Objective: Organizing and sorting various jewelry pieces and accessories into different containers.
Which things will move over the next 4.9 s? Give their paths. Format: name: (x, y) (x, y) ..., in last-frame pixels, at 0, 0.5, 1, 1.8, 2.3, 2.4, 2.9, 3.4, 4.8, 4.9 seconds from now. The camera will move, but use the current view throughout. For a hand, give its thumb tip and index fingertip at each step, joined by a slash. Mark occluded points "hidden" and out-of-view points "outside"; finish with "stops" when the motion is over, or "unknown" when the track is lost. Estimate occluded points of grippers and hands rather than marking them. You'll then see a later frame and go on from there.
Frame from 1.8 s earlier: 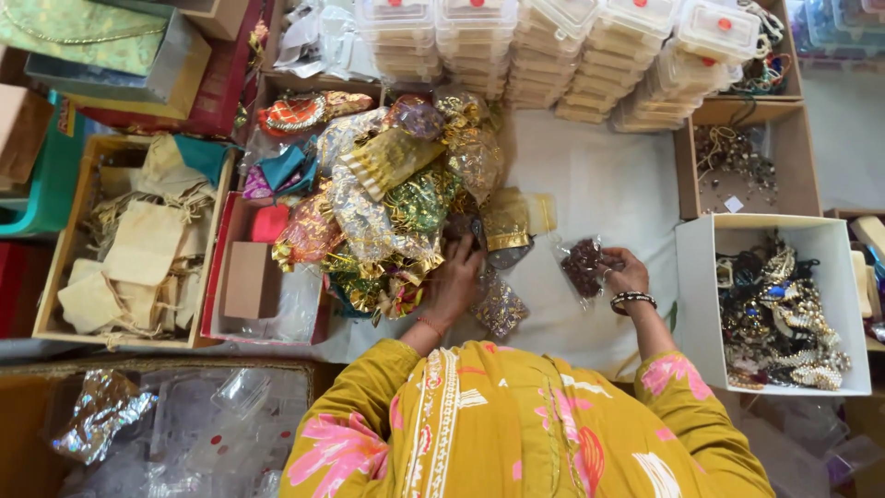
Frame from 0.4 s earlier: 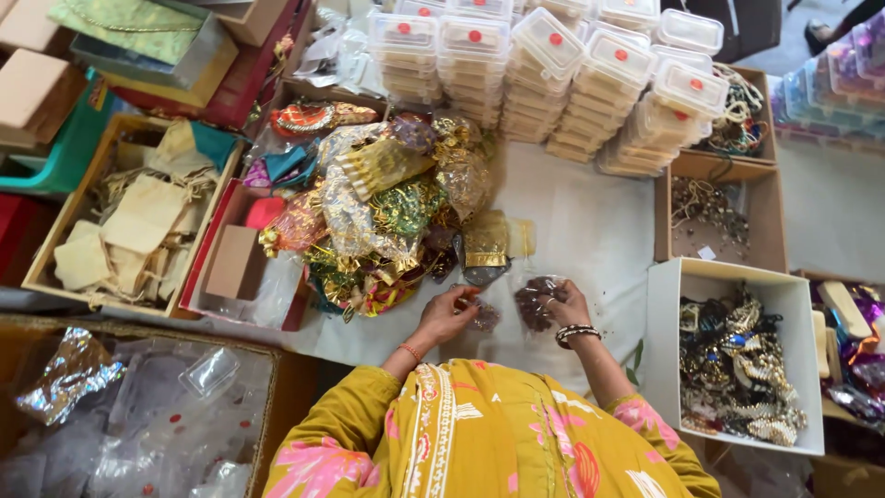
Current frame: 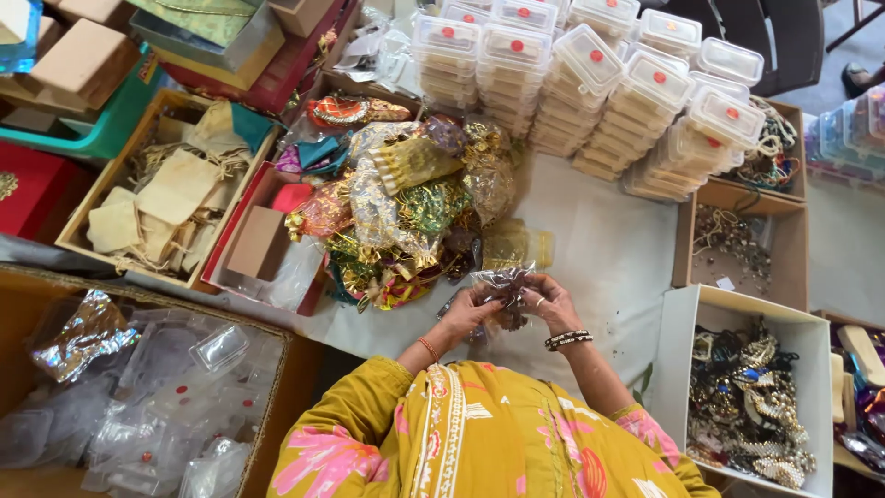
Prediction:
clear packet of dark brown beads: (506, 292) (513, 304) (542, 305) (540, 306) (539, 305) (541, 304) (540, 306) (545, 308) (562, 292) (562, 292)
green and gold organza pouch: hidden hidden hidden hidden (294, 96) (296, 90) (360, 93) (507, 227) (522, 273) (517, 267)
left hand: (502, 303)/(506, 294) (505, 301)/(503, 280) (410, 195)/(414, 180) (295, 100)/(307, 104) (295, 100)/(305, 103) (302, 99)/(311, 104) (358, 115)/(362, 123) (518, 274)/(515, 270) (506, 276)/(507, 279) (514, 281)/(510, 284)
right hand: (526, 292)/(523, 279) (517, 302)/(510, 291) (544, 301)/(543, 286) (544, 299)/(543, 291) (544, 299)/(542, 292) (544, 298)/(542, 291) (543, 301)/(542, 294) (547, 304)/(547, 296) (516, 307)/(524, 290) (520, 298)/(524, 285)

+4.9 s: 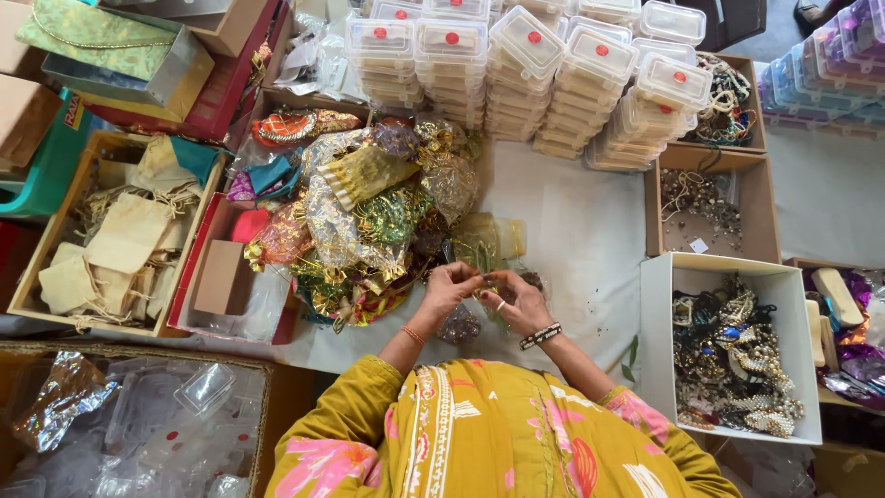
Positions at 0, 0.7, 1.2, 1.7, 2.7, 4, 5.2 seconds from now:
clear packet of dark brown beads: (528, 282) (523, 295) (519, 298) (519, 288) (517, 289) (517, 288) (499, 285)
green and gold organza pouch: (481, 263) (481, 249) (481, 255) (476, 256) (481, 252) (489, 309) (489, 309)
left hand: (480, 276)/(478, 280) (455, 259)/(461, 257) (464, 270)/(464, 255) (452, 271)/(459, 251) (501, 292)/(501, 262) (504, 292)/(508, 261) (482, 264)/(483, 266)
right hand: (487, 295)/(490, 280) (527, 299)/(557, 273) (528, 301)/(535, 294) (535, 286)/(532, 275) (533, 288)/(527, 275) (552, 270)/(531, 274) (532, 298)/(521, 280)

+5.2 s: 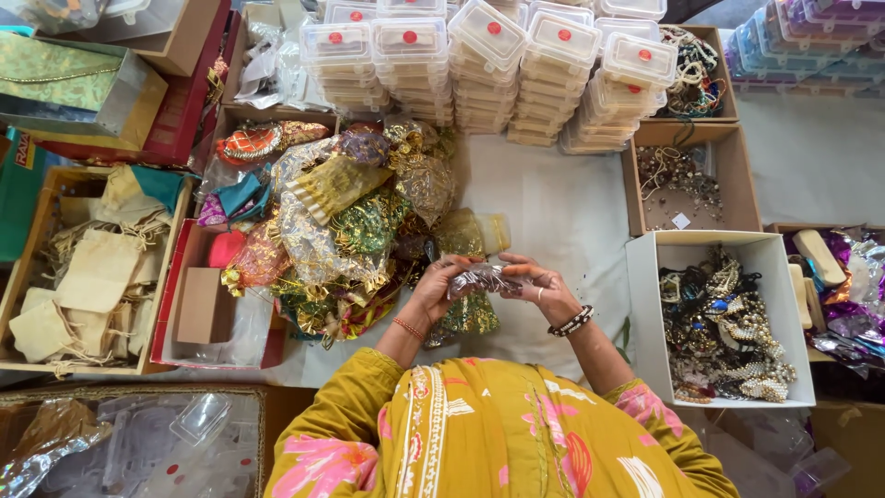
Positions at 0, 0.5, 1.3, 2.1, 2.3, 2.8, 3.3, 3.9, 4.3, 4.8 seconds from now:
clear packet of dark brown beads: (483, 281) (490, 277) (499, 282) (522, 281) (514, 284) (502, 285) (502, 289) (518, 264) (507, 258) (503, 270)
green and gold organza pouch: (470, 311) (470, 311) (470, 311) (470, 311) (468, 288) (468, 285) (460, 285) (462, 246) (474, 262) (480, 260)
left hand: (464, 262)/(465, 264) (458, 272)/(473, 270) (477, 275)/(485, 264) (441, 290)/(428, 273) (450, 284)/(447, 281) (457, 284)/(462, 268) (445, 278)/(452, 280) (450, 265)/(457, 245) (486, 270)/(470, 257) (467, 274)/(471, 243)
right hand: (516, 291)/(504, 274) (516, 276)/(513, 265) (514, 280)/(508, 263) (541, 282)/(538, 269) (533, 285)/(529, 274) (517, 285)/(514, 273) (519, 288)/(515, 276) (542, 271)/(539, 256) (530, 266)/(531, 249) (516, 277)/(515, 261)

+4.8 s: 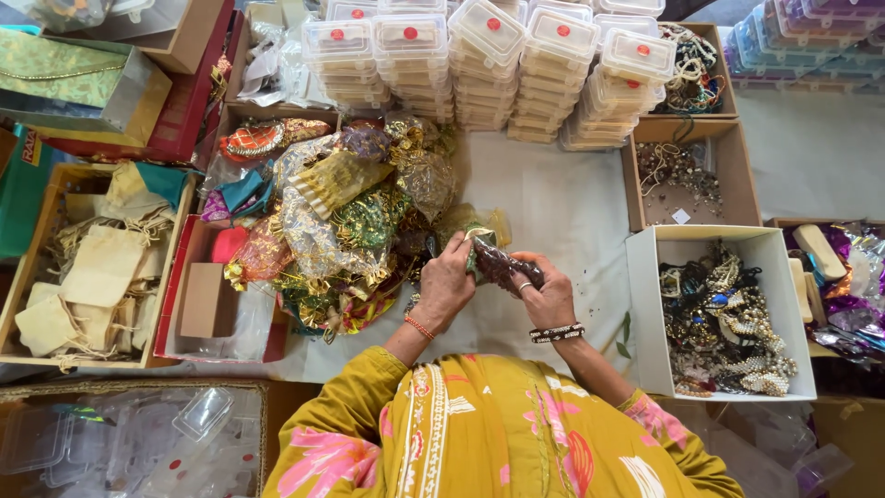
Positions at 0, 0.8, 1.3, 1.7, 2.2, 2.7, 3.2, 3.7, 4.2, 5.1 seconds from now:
green and gold organza pouch: (476, 249) (466, 250) (496, 281) (480, 272) (460, 260) (454, 263) (467, 263) (472, 261) (481, 263) (347, 119)
left hand: (466, 270)/(470, 239) (497, 289)/(507, 249) (486, 295)/(498, 254) (460, 278)/(481, 252) (427, 268)/(436, 236) (417, 284)/(430, 250) (402, 280)/(415, 246) (413, 274)/(428, 252) (478, 269)/(484, 237) (353, 131)/(345, 144)
right hand: (515, 272)/(514, 256) (521, 272)/(526, 255) (540, 268)/(536, 250) (515, 268)/(510, 262) (495, 248)/(490, 239) (464, 241)/(461, 236) (556, 224)/(560, 222) (556, 238)/(555, 235) (510, 269)/(508, 265) (530, 262)/(527, 259)

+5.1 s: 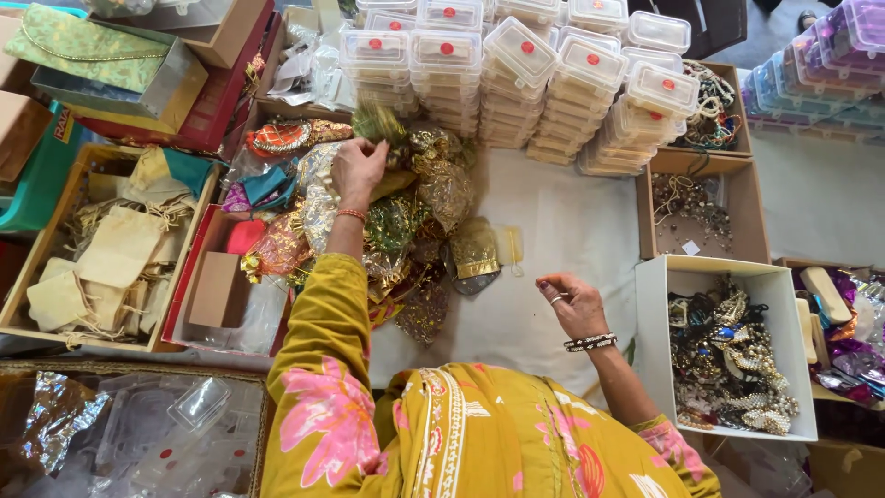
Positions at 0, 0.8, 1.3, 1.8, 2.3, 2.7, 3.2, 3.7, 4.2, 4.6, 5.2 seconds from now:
grey pouch with gold band: (474, 257) (474, 257) (487, 263) (498, 267) (523, 287) (548, 290) (545, 284) (546, 299) stops
pale yellow organza pouch: (507, 245) (507, 245) (515, 258) (519, 256) (528, 254) stops
white and brown beaded necklace: hidden hidden hidden hidden hidden hidden hidden hidden (730, 351) (713, 339) (768, 342)
left hand: (383, 141)/(373, 152) (469, 248)/(475, 236) (489, 320)/(498, 294) (459, 297)/(468, 279) (490, 330)/(490, 317) (475, 303)/(479, 290) (537, 324)/(553, 304) (491, 304)/(496, 286) (487, 305)/(492, 288) (504, 309)/(510, 293) (503, 316)/(508, 298)
right hand: (544, 285)/(541, 281) (528, 296)/(527, 290) (521, 301)/(521, 295) (505, 314)/(505, 287) (556, 303)/(560, 288) (745, 343)/(768, 342) (678, 346)/(680, 329) (740, 340)/(742, 345) (782, 329)/(779, 326) (738, 328)/(743, 339) outside/(880, 339)

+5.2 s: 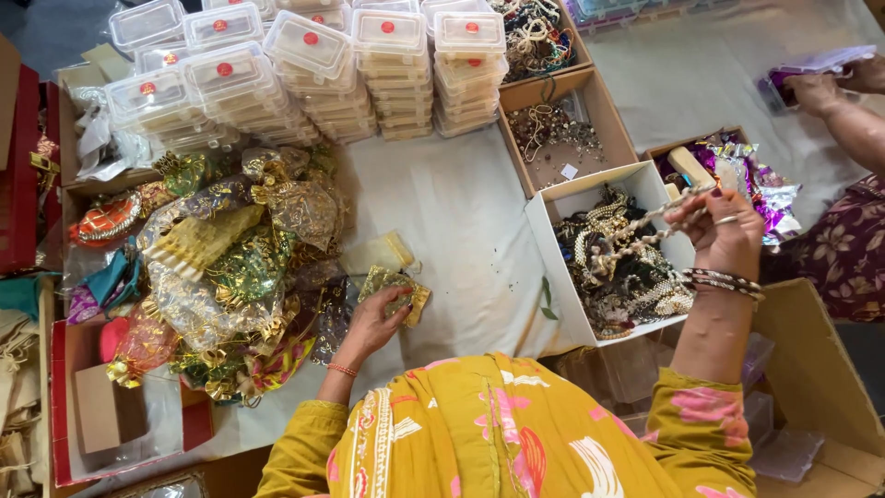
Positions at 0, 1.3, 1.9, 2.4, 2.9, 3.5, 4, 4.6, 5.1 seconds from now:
white and brown beaded necklace: (629, 238) (478, 240) (485, 248) stops
small multicolored bead ornament: hidden hidden hidden (625, 245) (645, 227) (503, 186) (487, 188) stops
left hand: (409, 310)/(409, 289) (404, 318)/(405, 298) (409, 318)/(412, 298) (404, 321)/(405, 300) (406, 322)/(407, 300) (400, 327)/(400, 307) (401, 323)/(401, 304) (407, 318)/(408, 299) (401, 323)/(400, 303)
right hand: (712, 192)/(704, 200) (509, 229)/(508, 218) (570, 294)/(572, 268) (661, 228)/(653, 224) (698, 194)/(696, 191) (527, 165)/(526, 163) (584, 200)/(584, 195) (591, 244)/(599, 237) (485, 213)/(486, 195)

